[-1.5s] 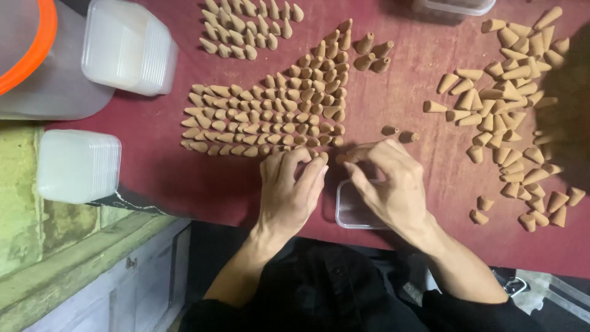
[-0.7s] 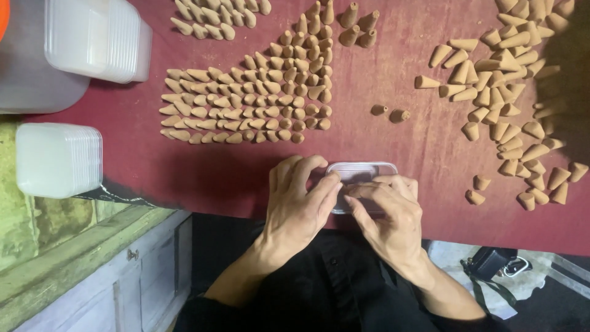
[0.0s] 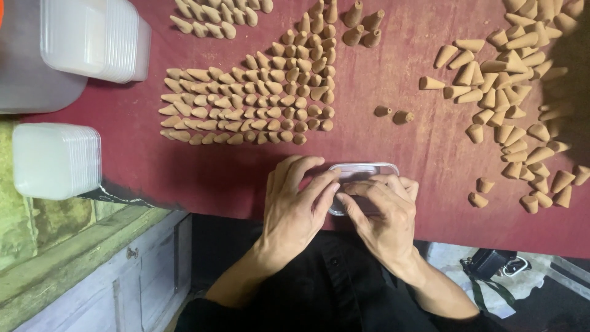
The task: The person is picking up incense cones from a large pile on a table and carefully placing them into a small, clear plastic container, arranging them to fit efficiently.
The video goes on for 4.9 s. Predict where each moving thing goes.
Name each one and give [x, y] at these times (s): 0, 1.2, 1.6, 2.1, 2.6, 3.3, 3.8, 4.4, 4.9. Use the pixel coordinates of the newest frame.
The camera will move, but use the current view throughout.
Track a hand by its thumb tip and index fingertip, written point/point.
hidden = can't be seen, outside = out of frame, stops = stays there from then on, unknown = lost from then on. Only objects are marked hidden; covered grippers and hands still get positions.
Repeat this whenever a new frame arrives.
brown incense cone: [300, 139] [288, 137] [288, 137] [322, 161] [335, 196] [334, 194] [332, 195] hidden hidden
brown incense cone: [286, 136] [271, 131] [274, 133] [290, 149] [315, 175] [319, 179] [321, 182] [353, 189] [335, 191]
left hand: [336, 181]/[337, 172] [271, 141]/[271, 132] [274, 139]/[273, 133] [291, 156]/[287, 148] [317, 183]/[311, 177] [321, 188]/[313, 183] [321, 189]/[315, 187] [354, 193]/[357, 188] [344, 202]/[336, 198]
right hand: [338, 194]/[346, 194] [302, 148]/[300, 139] [298, 144]/[298, 140] [336, 174]/[341, 165] [346, 206]/[353, 200] [339, 205]/[349, 207] [341, 204]/[347, 200] [351, 192]/[358, 185] [356, 180]/[356, 178]

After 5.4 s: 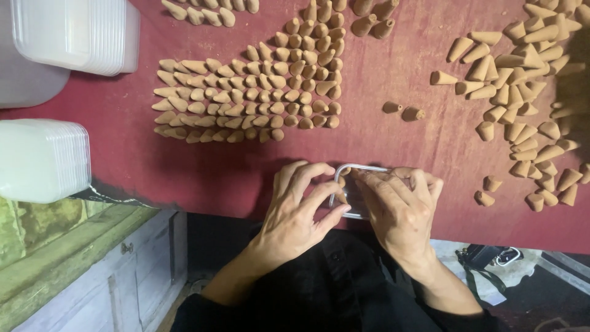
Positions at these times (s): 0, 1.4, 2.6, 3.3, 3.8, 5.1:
brown incense cone: [277, 135] [284, 152] [347, 179] hidden hidden hidden
brown incense cone: [264, 136] [264, 136] [264, 136] [264, 136] [262, 136] [351, 199]
left hand: [347, 202]/[342, 190] [286, 155]/[284, 168] [360, 220]/[348, 179] [335, 204]/[308, 169] [261, 146]/[255, 139] [362, 224]/[354, 210]
right hand: [364, 177]/[363, 181] [353, 190]/[362, 188] [354, 194]/[360, 188] [349, 193]/[362, 189] [344, 197]/[358, 200] [362, 209]/[369, 202]

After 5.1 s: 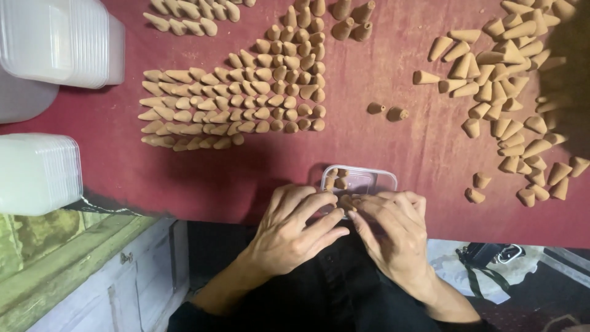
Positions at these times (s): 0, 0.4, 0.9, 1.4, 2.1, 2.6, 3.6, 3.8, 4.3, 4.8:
brown incense cone: [237, 139] [237, 139] [237, 139] [237, 139] [237, 139] [237, 139] [237, 139] [237, 139] [237, 146] [325, 190]
brown incense cone: [222, 143] [222, 143] [222, 143] [222, 143] [222, 143] [222, 143] [222, 143] [223, 146] [226, 147] [262, 188]
left hand: [349, 226]/[340, 211] [342, 222]/[330, 207] [336, 220]/[326, 203] [338, 220]/[328, 204] [337, 222]/[327, 209] [328, 223]/[318, 209] [199, 157]/[194, 153] [201, 160]/[198, 157] [206, 162]/[201, 158] [250, 184]/[237, 204]
right hand: [349, 210]/[355, 203] [344, 206]/[352, 208] [337, 205]/[341, 200] [337, 213]/[339, 199] [340, 211]/[341, 204] [332, 215]/[335, 207] [235, 167]/[229, 155] [225, 159]/[220, 148] [217, 158]/[222, 155] [325, 199]/[329, 198]

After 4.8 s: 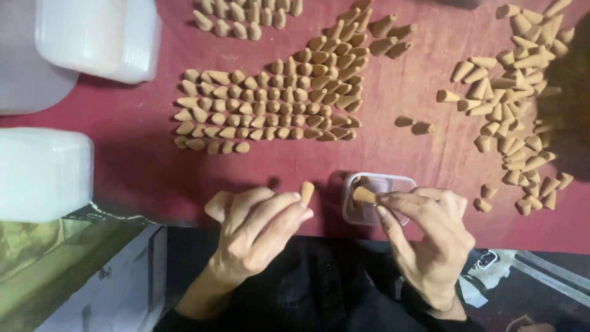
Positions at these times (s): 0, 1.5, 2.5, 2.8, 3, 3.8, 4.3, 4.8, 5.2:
brown incense cone: [364, 196] [380, 204] hidden hidden hidden hidden hidden hidden hidden
brown incense cone: [306, 193] [379, 207] hidden hidden hidden hidden hidden hidden hidden
brown incense cone: [242, 147] [242, 147] [242, 147] [242, 147] [242, 147] [242, 147] [239, 148] [241, 151] [261, 197]
brown incense cone: [213, 148] [213, 148] [213, 148] [213, 148] [213, 148] [213, 148] [213, 148] [209, 149] [212, 165]
left hand: [310, 188]/[307, 206] [404, 214]/[398, 210] [376, 231]/[372, 184] [374, 231]/[369, 186] [371, 231]/[368, 186] [228, 172]/[220, 168] [213, 162]/[210, 152] [200, 163]/[195, 152] [204, 178]/[198, 171]
right hand: [379, 203]/[385, 202] [396, 211]/[404, 206] [381, 202]/[386, 197] [379, 205]/[383, 194] [379, 209]/[385, 198] [282, 223]/[287, 206] [240, 174]/[229, 159] [233, 167]/[227, 162] [259, 213]/[256, 204]

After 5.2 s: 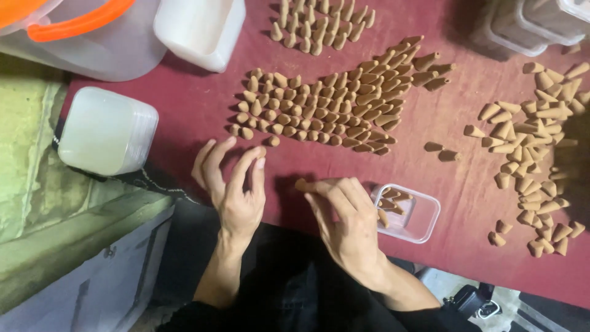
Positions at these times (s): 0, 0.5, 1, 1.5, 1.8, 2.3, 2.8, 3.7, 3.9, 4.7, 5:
brown incense cone: [302, 185] [413, 221] [396, 220] [398, 222] hidden hidden hidden hidden hidden hidden hidden
brown incense cone: [261, 151] [386, 223] [397, 216] [397, 215] [413, 226] [401, 224] stops
left hand: [261, 155]/[257, 149] [403, 232]/[399, 229] [414, 230]/[414, 224] [412, 228]/[412, 222] [432, 237]/[428, 235] [406, 248]/[409, 193] [399, 243]/[403, 189] [270, 154]/[254, 143] [248, 148]/[236, 136] [230, 136]/[220, 124] [233, 136]/[229, 129]
right hand: [306, 195]/[306, 185] [434, 232]/[437, 229] [412, 232]/[411, 224] [413, 234]/[412, 226] [432, 245]/[442, 229] [430, 220]/[437, 213] [421, 214]/[427, 210] [368, 230]/[381, 227] [300, 197]/[304, 180] [240, 137]/[233, 131] [244, 137]/[238, 137]

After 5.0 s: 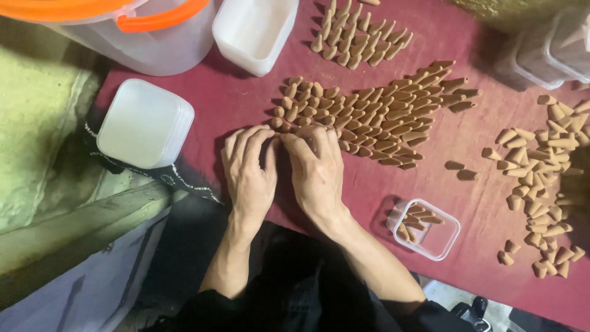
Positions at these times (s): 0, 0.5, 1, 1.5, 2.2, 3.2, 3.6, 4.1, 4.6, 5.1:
brown incense cone: [282, 136] [351, 204] [449, 233] [443, 230] [453, 232] [454, 234] hidden hidden hidden hidden
brown incense cone: [272, 133] [295, 158] [438, 244] [431, 240] [438, 241] [447, 242] hidden hidden hidden hidden
tan incense cone: hidden hidden hidden hidden hidden [354, 61] [354, 61] [354, 61] [343, 55] [380, 76]
tan incense cone: hidden hidden hidden hidden hidden [330, 52] [330, 52] [330, 52] [329, 50] [342, 62]
left hand: [276, 138]/[274, 132] [300, 161]/[297, 153] [452, 248]/[447, 248] [441, 247]/[436, 246] [439, 240]/[434, 251] [436, 250]/[432, 225] [385, 192]/[373, 179] [327, 50]/[331, 25] [311, 43]/[321, 29] [343, 69]/[349, 51]
right hand: [289, 141]/[284, 140] [364, 215]/[359, 209] [464, 250]/[469, 244] [453, 242]/[459, 235] [457, 242]/[459, 231] [468, 248]/[474, 241] [446, 225]/[455, 216] [374, 76]/[377, 59] [351, 53]/[353, 48] [397, 76]/[401, 67]

